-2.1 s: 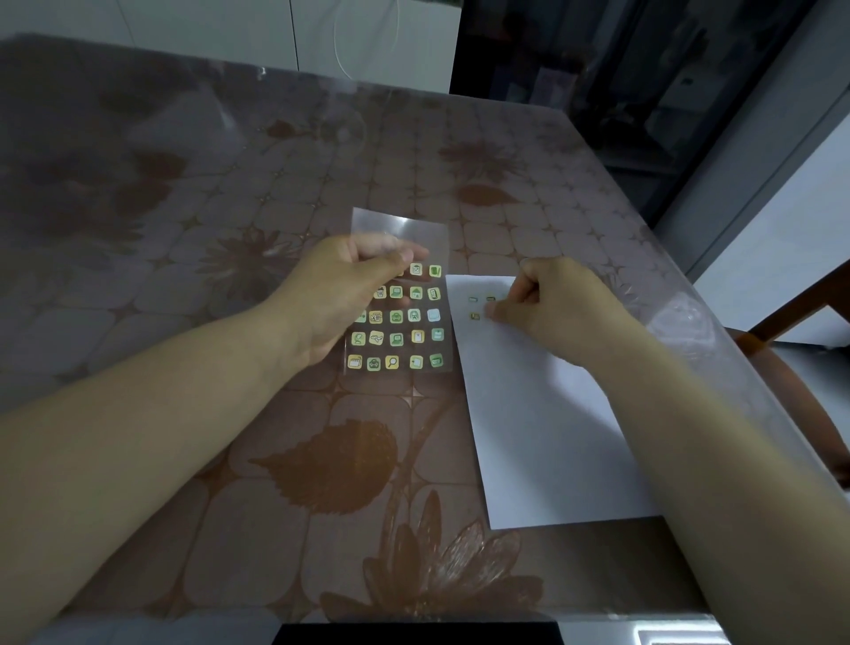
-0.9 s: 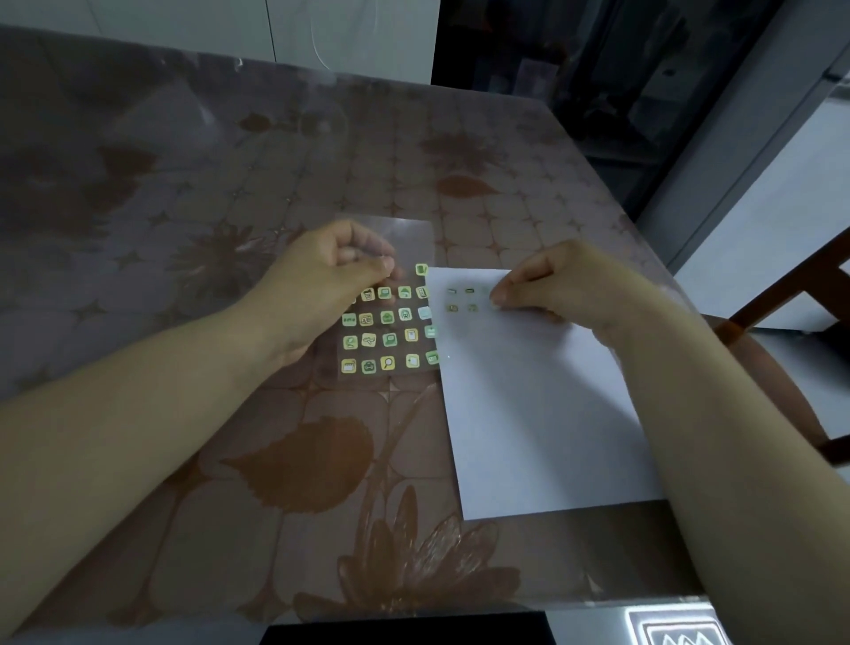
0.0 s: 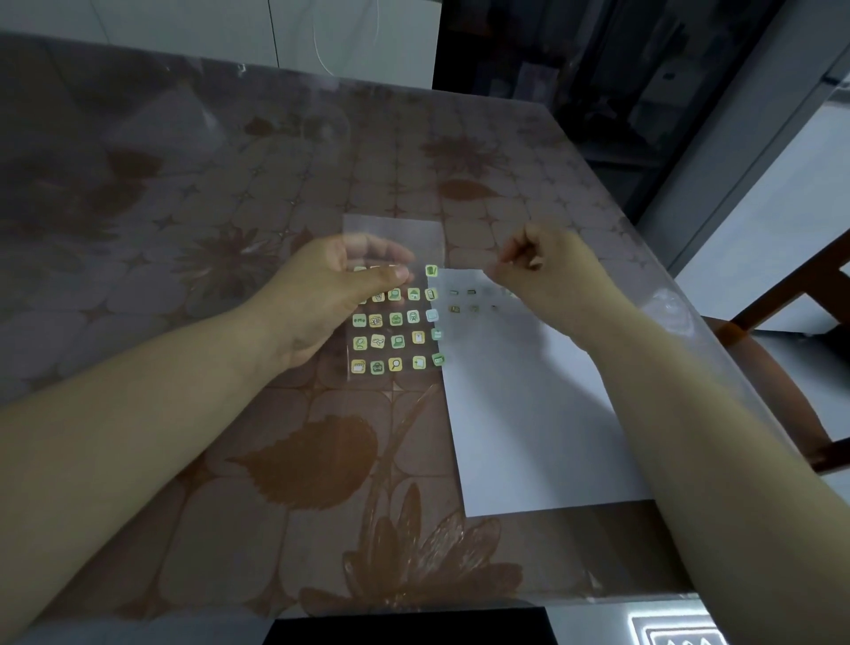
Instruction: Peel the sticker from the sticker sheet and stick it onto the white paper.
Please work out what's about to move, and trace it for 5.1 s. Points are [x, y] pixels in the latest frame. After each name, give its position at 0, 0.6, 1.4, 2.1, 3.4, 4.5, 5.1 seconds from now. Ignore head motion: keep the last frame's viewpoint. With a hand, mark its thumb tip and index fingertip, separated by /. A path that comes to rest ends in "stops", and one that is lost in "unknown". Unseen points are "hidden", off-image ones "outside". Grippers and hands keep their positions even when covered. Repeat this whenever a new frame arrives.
small square sticker: [432, 270] [430, 270] [520, 285] [509, 307] hidden [514, 305] [514, 305]
small square sticker: hidden hidden hidden hidden [411, 265] [471, 239] [536, 308]
left hand: [411, 275]/[418, 263] [411, 274]/[415, 252] [407, 273]/[406, 250] [407, 275]/[405, 255] [399, 253]/[417, 265] [399, 259]/[424, 272] [401, 258]/[426, 269]
right hand: [489, 267]/[501, 265] [430, 270]/[427, 252] [513, 285]/[513, 286] [501, 301]/[501, 296] [418, 264]/[412, 240] [459, 243]/[474, 252] [532, 305]/[534, 316]

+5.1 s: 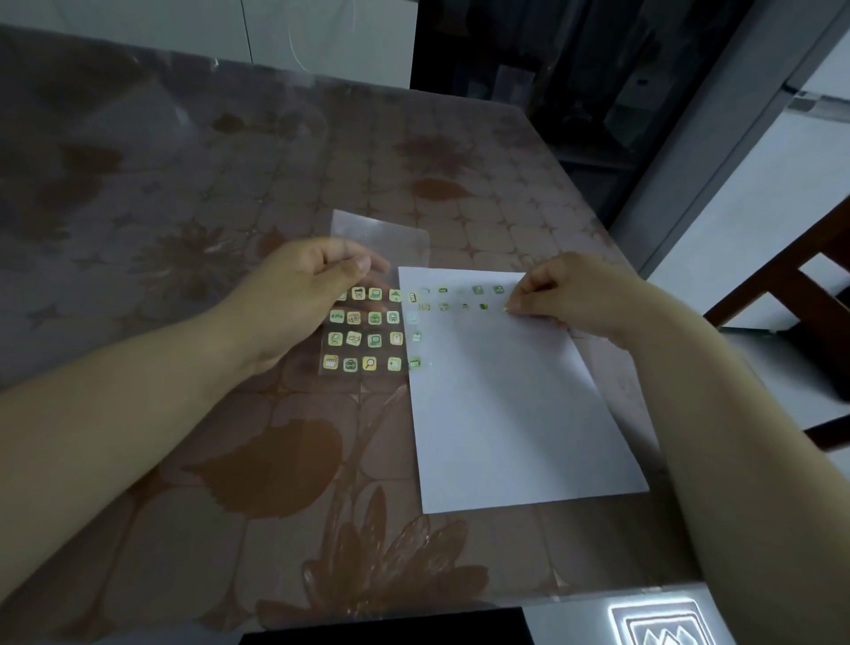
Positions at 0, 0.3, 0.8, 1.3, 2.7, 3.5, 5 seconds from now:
clear sticker sheet: [376, 295] [379, 297] [383, 300] [382, 299] [403, 291] [387, 283] [398, 280]
small square sticker: hidden hidden hidden hidden [459, 239] [525, 302] hidden
small square sticker: hidden hidden hidden hidden [370, 297] [352, 283] hidden
small square sticker: [357, 293] [362, 297] [367, 298] [367, 299] [386, 294] [370, 281] hidden
small square sticker: [375, 294] [379, 297] [383, 298] [382, 299] [402, 291] [387, 280] hidden
small square sticker: [394, 295] [398, 299] [401, 300] [400, 301] [422, 289] [407, 281] hidden
small square sticker: [412, 297] [417, 301] [418, 301] [419, 302] [439, 288] [424, 283] hidden
small square sticker: [393, 317] [396, 322] [400, 322] [400, 322] hidden [406, 302] hidden
small square sticker: [375, 318] [378, 322] [383, 323] [383, 323] [406, 315] [388, 304] hidden
left hand: [368, 257]/[394, 268] [373, 261]/[397, 272] [378, 265]/[394, 273] [379, 267]/[393, 273] [375, 266]/[404, 288] [361, 252]/[386, 254] [387, 287]/[391, 276]
right hand: [503, 305]/[505, 315] [498, 298]/[499, 306] [499, 295]/[504, 305] [494, 295]/[512, 291] [458, 237]/[461, 240] [519, 301]/[523, 299] [376, 262]/[374, 253]

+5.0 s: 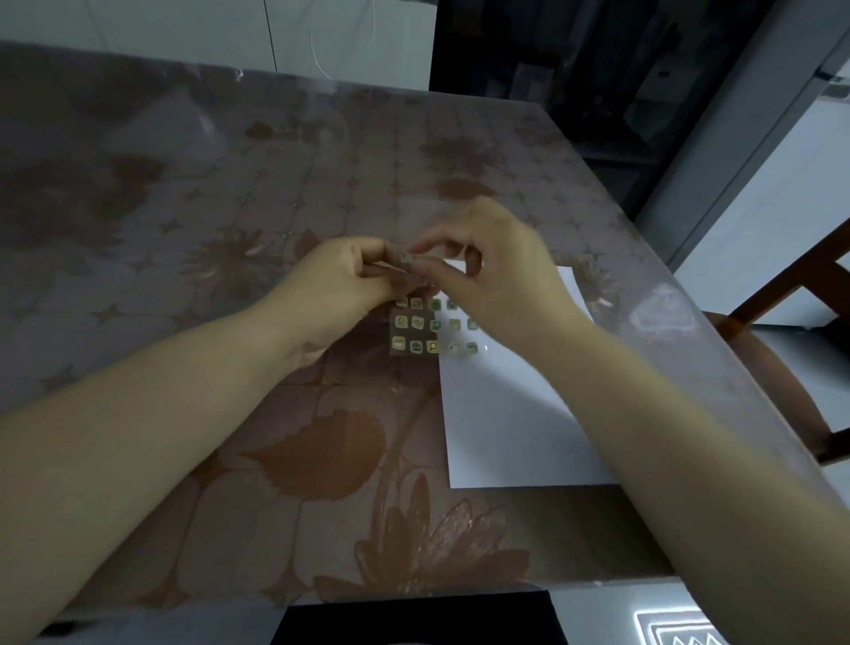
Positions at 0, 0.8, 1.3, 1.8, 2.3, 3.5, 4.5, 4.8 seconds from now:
clear sticker sheet: [433, 277] [366, 229] [378, 239] [400, 245] [433, 259] [394, 244] [434, 264] [401, 251]
small square sticker: [406, 258] [462, 305] [457, 313] stops
small square sticker: hidden hidden hidden hidden [415, 254] [475, 314] stops
small square sticker: hidden [351, 230] [363, 238] hidden hidden [378, 243] [420, 270] [511, 298]
small square sticker: hidden [365, 229] [378, 240] [400, 245] hidden [394, 244] [400, 248] [402, 249]
small square sticker: hidden [383, 230] [396, 241] [417, 246] hidden [412, 244] [417, 250] [419, 252]
small square sticker: hidden [400, 232] [413, 243] [432, 247] hidden [427, 247] [433, 252] [435, 254]
small square sticker: hidden [400, 251] [411, 263] [434, 265] hidden [428, 265] hidden hidden
small square sticker: hidden [382, 251] [393, 262] [417, 266] hidden [411, 264] [416, 270] [418, 271]
small square sticker: hidden [367, 253] [376, 262] [400, 266] hidden [394, 264] [399, 270] [401, 272]
left hand: [422, 283]/[427, 273] [335, 217]/[357, 218] [348, 223]/[371, 227] [389, 242]/[392, 235] [415, 264]/[427, 231] [347, 237]/[377, 222] [401, 259]/[423, 234] [367, 242]/[386, 224]
right hand: [413, 259]/[410, 251] [459, 301]/[463, 302] [451, 311]/[459, 309] [447, 239]/[460, 247] [419, 252]/[415, 230] [470, 308]/[475, 309] [424, 269]/[424, 261] [503, 294]/[507, 296]

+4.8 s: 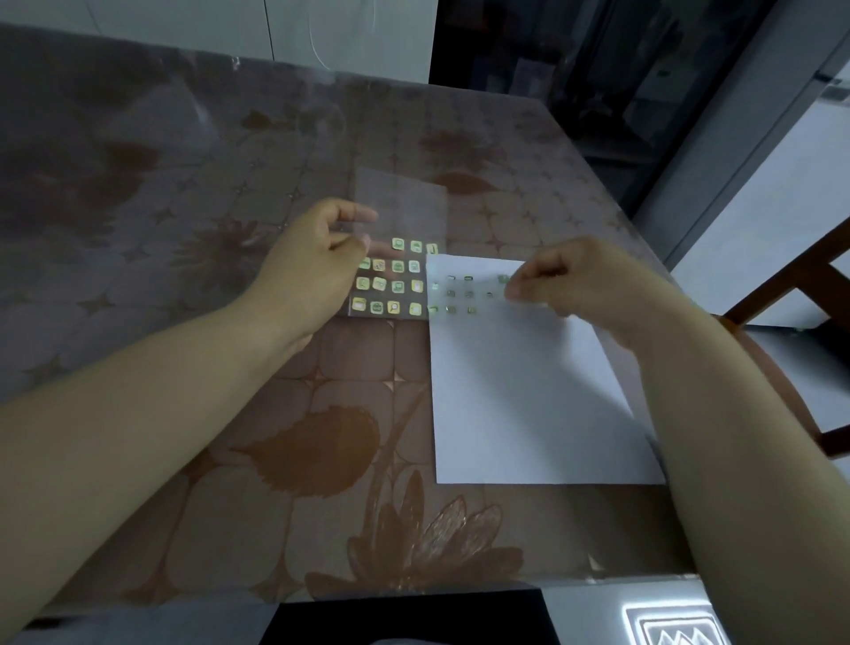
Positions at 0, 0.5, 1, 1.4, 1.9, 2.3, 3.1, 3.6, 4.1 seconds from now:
clear sticker sheet: [397, 245] [395, 244] [412, 254] [425, 262] [428, 268] [410, 255] [418, 262] [430, 264] [421, 262]
small square sticker: [509, 294] [491, 309] stops
small square sticker: [398, 243] [395, 242] [412, 254] [426, 262] [429, 266] [525, 282] [511, 311] hidden hidden
small square sticker: [416, 246] [414, 245] [431, 257] [430, 257] [429, 256] [428, 256] [435, 266] stops
small square sticker: [432, 249] [431, 247] [448, 260] [447, 259] [445, 259] [444, 259] [452, 269] hidden hidden
small square sticker: [414, 266] [412, 265] [426, 277] [426, 277] [426, 276] [425, 276] [432, 286] hidden hidden
small square sticker: [397, 266] [395, 265] [409, 277] [422, 284] [414, 280] [408, 276] [413, 284] hidden hidden
left hand: [363, 235]/[383, 217] [361, 231]/[378, 215] [378, 244]/[398, 227] [393, 252]/[416, 241] [412, 262]/[424, 244] [389, 245]/[398, 232] [394, 253]/[406, 242] [412, 263]/[414, 262] [422, 265]/[422, 251]
right hand: [500, 291]/[504, 293] [484, 304]/[493, 302] [492, 291]/[515, 289] [444, 252]/[444, 243] [431, 262]/[434, 252] [517, 279]/[521, 281] [504, 309]/[514, 300] [442, 259]/[444, 245] [437, 262]/[435, 246]

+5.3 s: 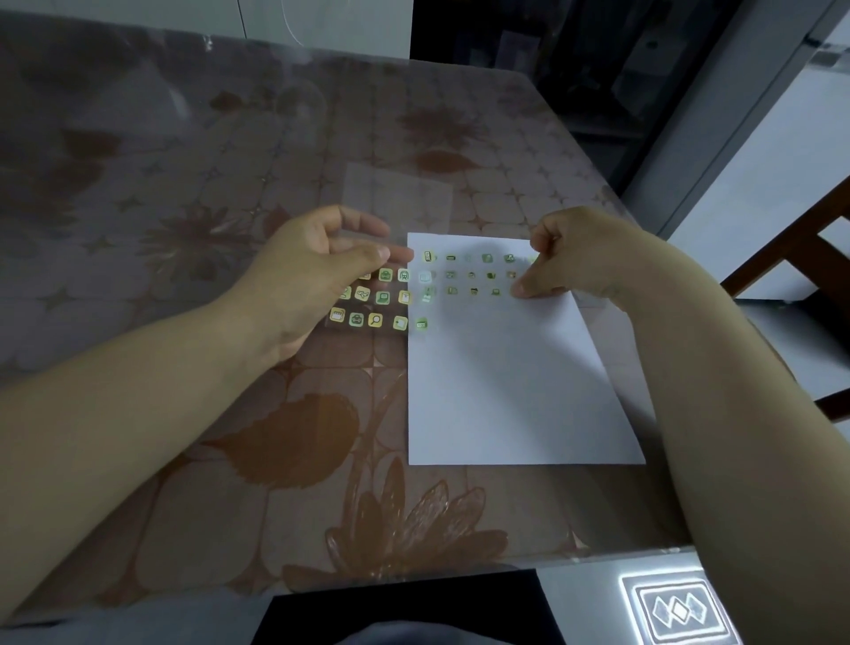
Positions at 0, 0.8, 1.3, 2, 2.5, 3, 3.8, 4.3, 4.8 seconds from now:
clear sticker sheet: [390, 250] [382, 245] [382, 248] [373, 245] [373, 246] [374, 247] [384, 227] [334, 200] [330, 199]
small square sticker: [428, 255] [424, 243] [424, 246] [537, 291] [535, 291] [534, 290] hidden hidden hidden
small square sticker: [424, 277] [424, 266] [423, 268] hidden hidden hidden [422, 244] [443, 261] [430, 302]
small square sticker: [404, 275] [402, 267] [402, 269] [391, 267] [391, 268] [393, 267] [403, 249] [354, 222] [350, 221]
left hand: [390, 251]/[392, 235] [396, 231]/[386, 236] [397, 235]/[406, 222] [383, 236]/[391, 223] [383, 237]/[391, 224] [374, 233]/[393, 223] [404, 255]/[413, 238] [357, 225]/[358, 210] [353, 221]/[356, 208]
right hand: [508, 291]/[525, 255] [429, 252]/[428, 227] [427, 250]/[427, 247] [525, 294]/[531, 287] [525, 290]/[534, 285] [528, 249]/[549, 250] [423, 246]/[422, 235] [439, 256]/[441, 260] [427, 298]/[425, 296]

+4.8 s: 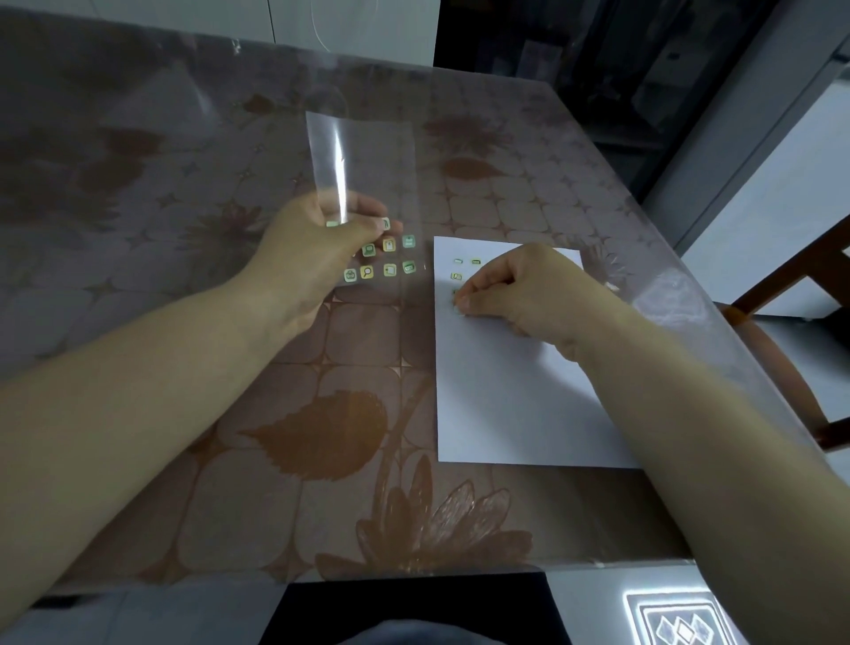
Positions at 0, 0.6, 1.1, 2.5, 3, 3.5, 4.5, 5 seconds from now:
clear sticker sheet: [365, 202] [379, 211] [418, 231] [400, 224] [417, 233] [434, 236] [426, 227] [408, 222]
small square sticker: [385, 223] [398, 233] [437, 253] [484, 311] stops
small square sticker: hidden hidden hidden hidden hidden [438, 255] [522, 280] [504, 311]
left hand: [386, 224]/[390, 211] [399, 236]/[401, 224] [433, 260]/[440, 234] [407, 245]/[416, 232] [431, 258]/[440, 236] [424, 270]/[447, 226] [414, 243]/[423, 242] [398, 234]/[410, 234]
right hand: [454, 302]/[452, 300] [457, 309]/[480, 293] [441, 243]/[441, 233] [476, 309]/[491, 300] [444, 248]/[447, 239] [445, 248]/[441, 237] [518, 279]/[519, 280] [494, 308]/[504, 306]

